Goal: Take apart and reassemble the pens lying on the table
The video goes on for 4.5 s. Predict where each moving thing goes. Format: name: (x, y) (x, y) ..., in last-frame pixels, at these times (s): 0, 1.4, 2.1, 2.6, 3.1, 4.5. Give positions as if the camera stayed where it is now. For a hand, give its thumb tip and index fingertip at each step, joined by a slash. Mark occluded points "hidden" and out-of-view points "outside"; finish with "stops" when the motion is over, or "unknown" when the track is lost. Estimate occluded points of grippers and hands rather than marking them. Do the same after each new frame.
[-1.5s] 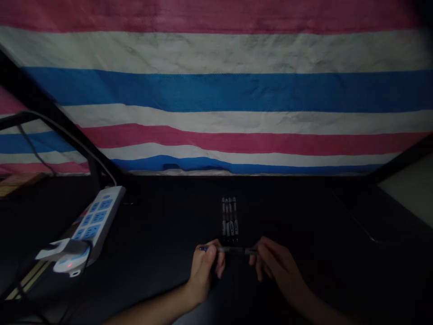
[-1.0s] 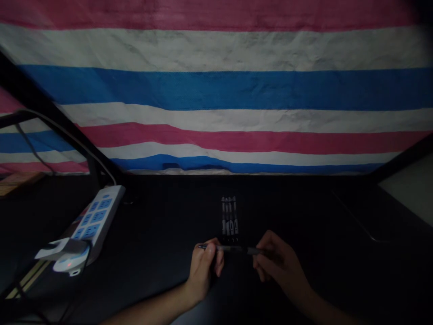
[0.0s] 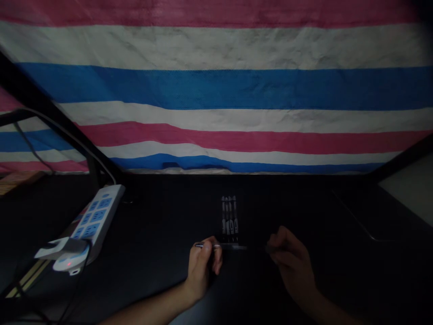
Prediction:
black gel pen: (224, 246) (226, 249) (227, 249) (227, 251) (234, 242) (220, 242)
left hand: (208, 240)/(218, 267) (210, 241)/(219, 270) (211, 242)/(219, 270) (211, 243)/(219, 271) (224, 239)/(224, 237) (222, 227)/(216, 214)
right hand: (274, 255)/(281, 252) (255, 255)/(255, 267) (252, 258)/(248, 248) (251, 258)/(247, 263) (245, 258)/(245, 265) (244, 258)/(239, 262)

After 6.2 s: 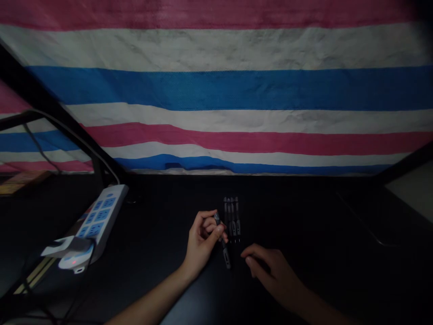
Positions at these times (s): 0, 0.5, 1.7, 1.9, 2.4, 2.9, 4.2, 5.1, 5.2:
black gel pen: (223, 240) (219, 225) (227, 218) (235, 220) (239, 220) (240, 220) (234, 222) stops
black gel pen: (227, 218) (227, 218) (231, 218) (240, 220) (243, 220) (244, 218) (238, 222) stops
black gel pen: (230, 219) (230, 219) (235, 219) (243, 220) (246, 221) (248, 220) (242, 222) stops
black gel pen: (234, 219) (234, 219) (238, 219) (246, 220) (250, 221) stops
black gel pen: (238, 219) (238, 219) (241, 219) (250, 221) (254, 221) stops
left hand: (223, 226)/(216, 214) (220, 215)/(214, 199) (230, 242)/(236, 223) (237, 247)/(242, 230) (238, 249)/(247, 233) (237, 247)/(251, 233) unknown
right hand: (247, 258)/(241, 262) (246, 258)/(241, 263) (256, 242)/(248, 230) (257, 240)/(251, 228) (261, 235)/(254, 223) (263, 230)/(255, 221) (272, 222)/(265, 218) (272, 225)/(265, 222) (270, 228)/(263, 221)

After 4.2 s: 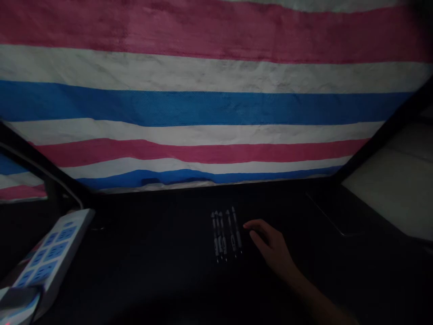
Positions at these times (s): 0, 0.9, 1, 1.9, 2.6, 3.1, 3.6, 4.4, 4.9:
black gel pen: (215, 236) (215, 236) (215, 236) (225, 233) (225, 234) (219, 237) (218, 242) stops
black gel pen: (219, 235) (219, 235) (219, 235) (229, 233) (228, 234) (224, 234) stops
black gel pen: (223, 235) (223, 235) (223, 235) (233, 233) stops
right hand: (252, 231)/(246, 227) (252, 234)/(245, 231) (251, 237)/(244, 231) (250, 244)/(240, 231) (251, 239)/(238, 234) (252, 236)/(241, 230) (248, 240)/(239, 235) (244, 244)/(238, 245) (242, 247)/(238, 251)

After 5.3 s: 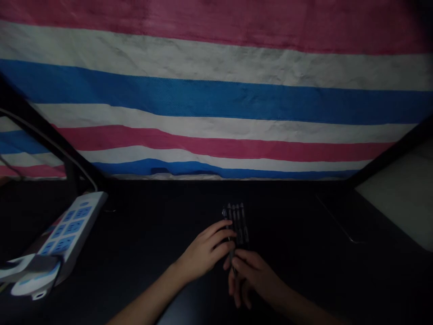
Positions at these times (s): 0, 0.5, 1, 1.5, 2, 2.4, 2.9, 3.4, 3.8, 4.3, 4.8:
black gel pen: (229, 238) (224, 243) (224, 250) (223, 248) (224, 249) (224, 249) (217, 243) (224, 248) (224, 251) (223, 246) (224, 250)
left hand: (227, 247)/(238, 247) (222, 226)/(225, 227) (223, 226)/(223, 226) (224, 228)/(224, 227) (224, 227)/(224, 227) (223, 226)/(223, 227) (210, 211)/(209, 214) (225, 229)/(221, 229) stops
right hand: (230, 256)/(225, 267) (225, 270)/(226, 280) (228, 263)/(222, 279) (226, 272)/(225, 277) (227, 272)/(225, 277) (226, 278)/(228, 277) (226, 290)/(229, 281) (229, 282)/(229, 277) (230, 262)/(222, 277) (227, 273)/(225, 272) (228, 277)/(228, 281)

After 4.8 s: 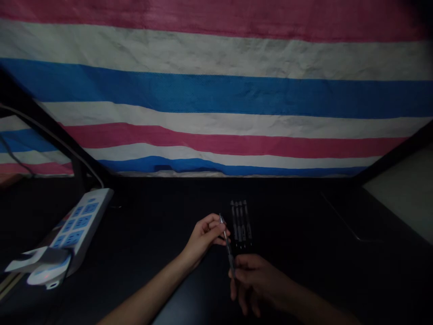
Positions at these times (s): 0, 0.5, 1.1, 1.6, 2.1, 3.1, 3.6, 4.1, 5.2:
black gel pen: (227, 246) (229, 242) (226, 246) (224, 244) (223, 239) (229, 223) (229, 225) (229, 228) (229, 224)
black gel pen: (235, 224) (235, 224) (235, 224) (235, 224) (235, 224) (233, 220) (232, 220) (237, 222) (225, 245)
left hand: (227, 225)/(225, 226) (226, 226)/(227, 226) (226, 222)/(221, 213) (224, 219)/(220, 212) (223, 216)/(219, 207) (224, 232)/(237, 228) (225, 236)/(235, 237) (226, 239)/(237, 237) (220, 216)/(225, 231)
right hand: (231, 272)/(231, 276) (231, 266)/(230, 279) (238, 269)/(232, 272) (242, 277)/(238, 283) (239, 281)/(240, 288) (240, 252)/(233, 250) (240, 249)/(232, 248) (240, 247)/(232, 247) (230, 266)/(226, 283)

